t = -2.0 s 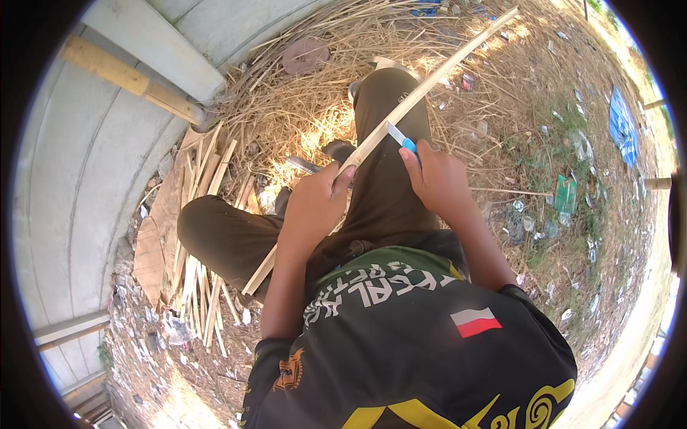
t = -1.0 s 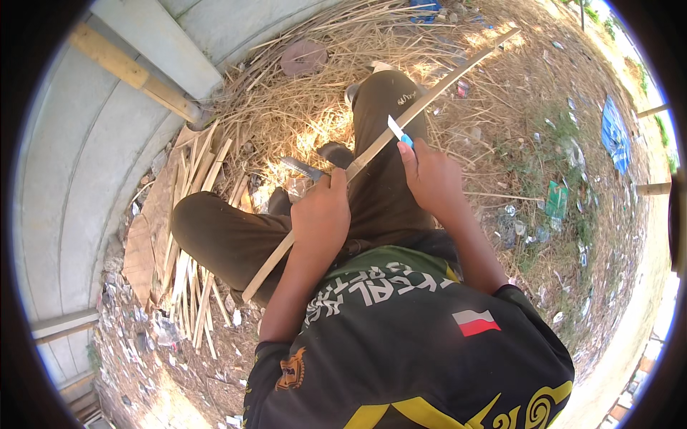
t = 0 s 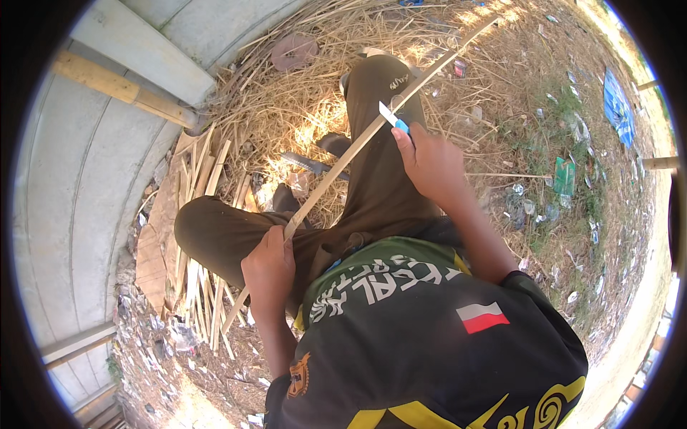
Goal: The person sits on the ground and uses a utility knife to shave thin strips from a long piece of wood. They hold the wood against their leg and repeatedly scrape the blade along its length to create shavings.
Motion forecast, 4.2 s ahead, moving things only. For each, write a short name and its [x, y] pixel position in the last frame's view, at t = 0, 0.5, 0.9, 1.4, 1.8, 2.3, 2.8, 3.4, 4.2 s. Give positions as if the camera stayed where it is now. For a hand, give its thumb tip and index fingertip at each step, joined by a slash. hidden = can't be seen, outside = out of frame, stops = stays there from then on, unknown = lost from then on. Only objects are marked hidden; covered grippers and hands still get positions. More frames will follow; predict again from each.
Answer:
long pale bamboo strip: [343, 161] [331, 175] [319, 184] [297, 195] [299, 195] [321, 180] [355, 145] [376, 129] [373, 131]
blue utility knife: [401, 127] [398, 128] [395, 128] [394, 128] [408, 112] [414, 109] [400, 120] stops
left hand: [289, 235]/[282, 239] [274, 257]/[265, 260] [251, 274]/[245, 273] [218, 300]/[216, 298] [226, 295]/[223, 294] [253, 287]/[248, 292] [314, 217]/[305, 227] [363, 154]/[351, 179] [362, 155]/[352, 175]
right hand: [396, 133]/[415, 145] [392, 136]/[412, 146] [390, 136]/[410, 147] [387, 135]/[408, 145] [412, 109]/[429, 145] [412, 113]/[425, 142] [394, 127]/[417, 142] [391, 134]/[415, 143] [391, 127]/[414, 140]

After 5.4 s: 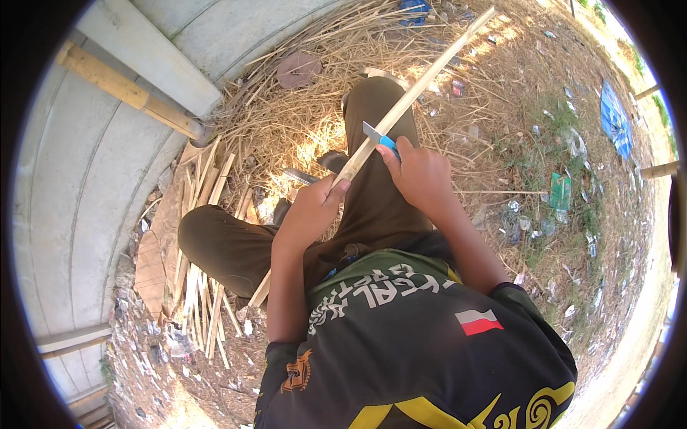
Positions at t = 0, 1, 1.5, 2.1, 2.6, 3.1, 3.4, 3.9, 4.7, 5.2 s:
long pale bamboo strip: [368, 147] [364, 153] [362, 155] [347, 178] [335, 193] [320, 211] [313, 223] [302, 239] [238, 232] [293, 210]
blue utility knife: [388, 143] [384, 145] [382, 147] [384, 145] [385, 146] [382, 146] [381, 147] [382, 149] [473, 97] [403, 126]
left hand: [345, 182]/[336, 201] [340, 192]/[334, 210] [335, 201]/[332, 216] [309, 245]/[305, 260] [288, 275]/[282, 287] [261, 310]/[259, 319] [252, 325]/[251, 333] [239, 347]/[241, 356] [222, 353]/[227, 361] [249, 313]/[246, 319]
right hand: [381, 151]/[404, 160] [377, 153]/[403, 160] [375, 155]/[401, 161] [377, 153]/[402, 160] [378, 152]/[401, 159] [373, 156]/[399, 162] [372, 158]/[398, 161] [374, 156]/[397, 161] [467, 102]/[464, 118] [397, 133]/[411, 140]

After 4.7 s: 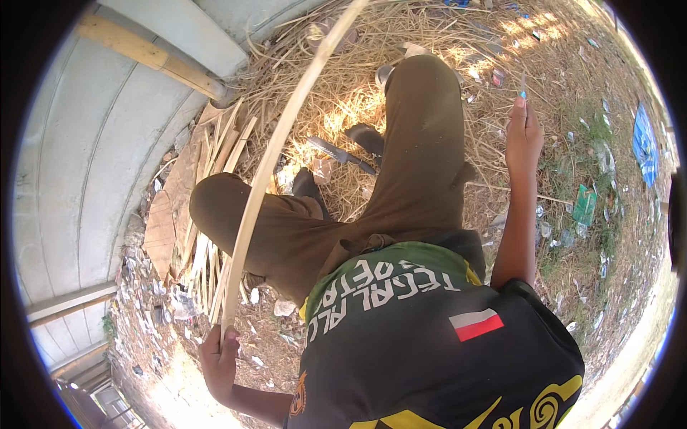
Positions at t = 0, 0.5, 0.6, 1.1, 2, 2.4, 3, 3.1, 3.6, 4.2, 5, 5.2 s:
long pale bamboo strip: [254, 204] [317, 186] [348, 194] [363, 184] [333, 209] [331, 204] [329, 212] [329, 211] [328, 209] [326, 208] [325, 207] [336, 196]
blue utility knife: [523, 95] [448, 113] [446, 110] [452, 115] [439, 117] [439, 114] [437, 126] [461, 118] [436, 126] [431, 128] [399, 157] [441, 94]
left hand: [227, 330]/[232, 338] [259, 292]/[255, 297] [275, 288]/[271, 292] [291, 275]/[285, 278] [259, 320]/[256, 324] [257, 312]/[256, 315] [259, 317]/[259, 318] [259, 316]/[260, 317] [259, 312]/[260, 313] [257, 312]/[258, 313] [259, 311]/[261, 312] [269, 304]/[270, 303]
right hand: [517, 100]/[509, 114] [442, 120]/[454, 129] [441, 117]/[454, 131] [445, 122]/[456, 141] [430, 124]/[447, 139] [450, 117]/[460, 151] [454, 125]/[453, 145] [466, 122]/[457, 147] [451, 123]/[452, 145] [446, 131]/[448, 149] [397, 163]/[425, 158] [431, 107]/[453, 126]

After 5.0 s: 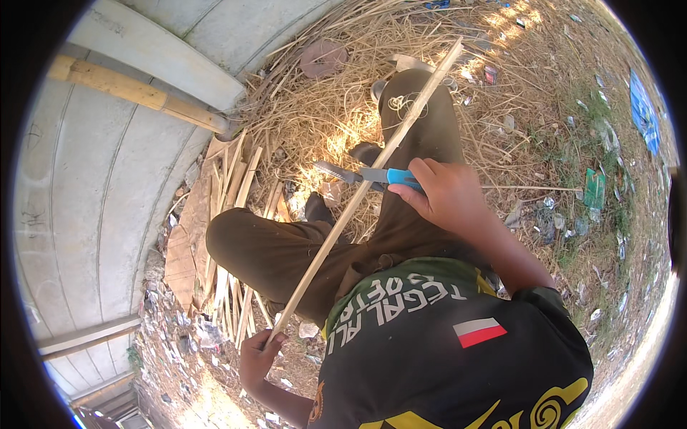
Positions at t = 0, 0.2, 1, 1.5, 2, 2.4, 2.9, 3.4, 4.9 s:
long pale bamboo strip: [337, 231] [346, 219] [362, 191] [388, 156] [399, 150] [396, 152] [394, 155] [380, 172] [359, 201]
blue utility knife: [398, 177] [430, 107] [429, 126] [430, 144] [422, 159] [423, 156] [424, 146] [422, 142] [415, 146]
left hand: [282, 336]/[285, 337] [291, 328]/[292, 328] [310, 282]/[307, 284] [366, 198]/[356, 199] [382, 188]/[370, 179] [391, 191]/[369, 184] [385, 192]/[370, 185] [364, 220]/[351, 212] [314, 310]/[307, 316]
right hand: [396, 184]/[423, 174] [422, 123]/[447, 137] [433, 131]/[448, 148] [426, 155]/[448, 163] [417, 170]/[445, 173] [419, 167]/[445, 172] [419, 155]/[445, 167] [418, 152]/[443, 165] [409, 154]/[439, 162]

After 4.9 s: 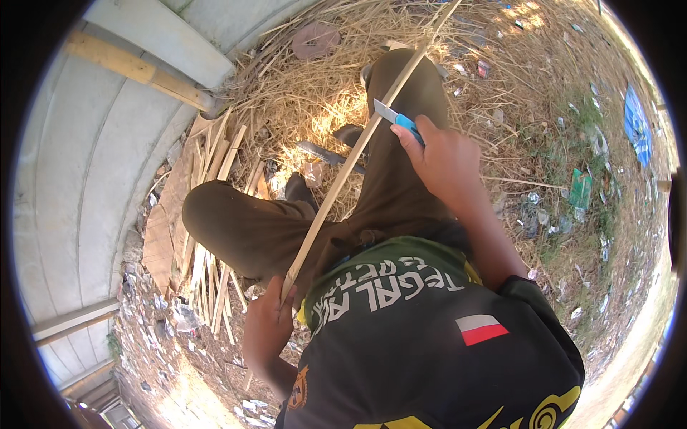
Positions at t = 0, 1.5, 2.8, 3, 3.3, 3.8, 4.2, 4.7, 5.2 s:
long pale bamboo strip: [342, 176] [405, 127] [394, 130] [392, 132] [386, 137] [383, 145] [369, 169] [344, 207] [335, 222]
blue utility knife: [404, 122] [419, 129] [413, 126] [413, 127] [409, 129] [407, 133] [410, 130] [410, 128] [416, 122]
left hand: [291, 287]/[283, 294] [389, 147]/[380, 171] [377, 153]/[371, 173] [371, 159]/[363, 183] [362, 173]/[355, 199] [352, 192]/[349, 216] [328, 233]/[328, 248] [295, 288]/[292, 300] [274, 319]/[275, 330]
right hand: [397, 129]/[426, 140] [416, 138]/[439, 145] [410, 135]/[433, 147] [408, 137]/[432, 148] [405, 138]/[431, 149] [400, 143]/[428, 148] [404, 138]/[430, 148] [403, 138]/[429, 146] [409, 132]/[432, 143]

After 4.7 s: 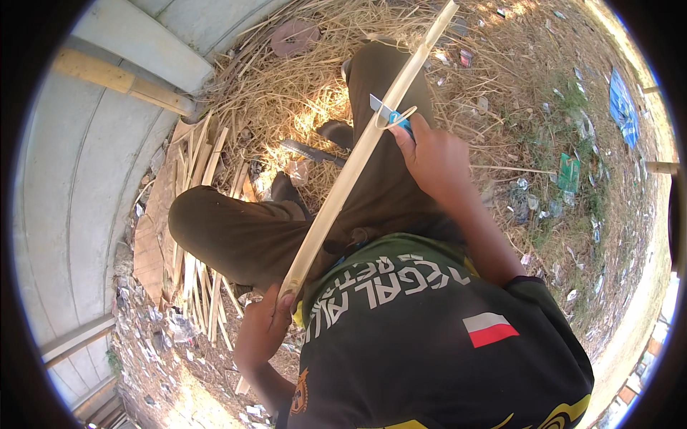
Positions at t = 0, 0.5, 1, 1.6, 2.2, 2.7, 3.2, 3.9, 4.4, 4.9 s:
long pale bamboo strip: [333, 204] [324, 219] [332, 222] [328, 223] [332, 194] [372, 125] [387, 118] [373, 124] [358, 139] [354, 155]
blue utility knife: [397, 120] [403, 114] [409, 112] [405, 115] [413, 102] [412, 106] [410, 119] [409, 116] [412, 109] [413, 108]
left hand: [289, 291]/[286, 303] [270, 323]/[271, 334] [281, 321]/[291, 327] [275, 328]/[280, 342] [277, 297]/[272, 307] [340, 169]/[327, 173] [378, 130]/[366, 132] [366, 137]/[356, 138] [337, 164]/[328, 166] [310, 220]/[300, 226]
right hand: [391, 131]/[417, 137] [397, 124]/[420, 134] [415, 105]/[438, 146] [400, 125]/[424, 133] [415, 108]/[425, 131] [410, 115]/[426, 130] [408, 130]/[431, 142] [412, 122]/[429, 138] stops

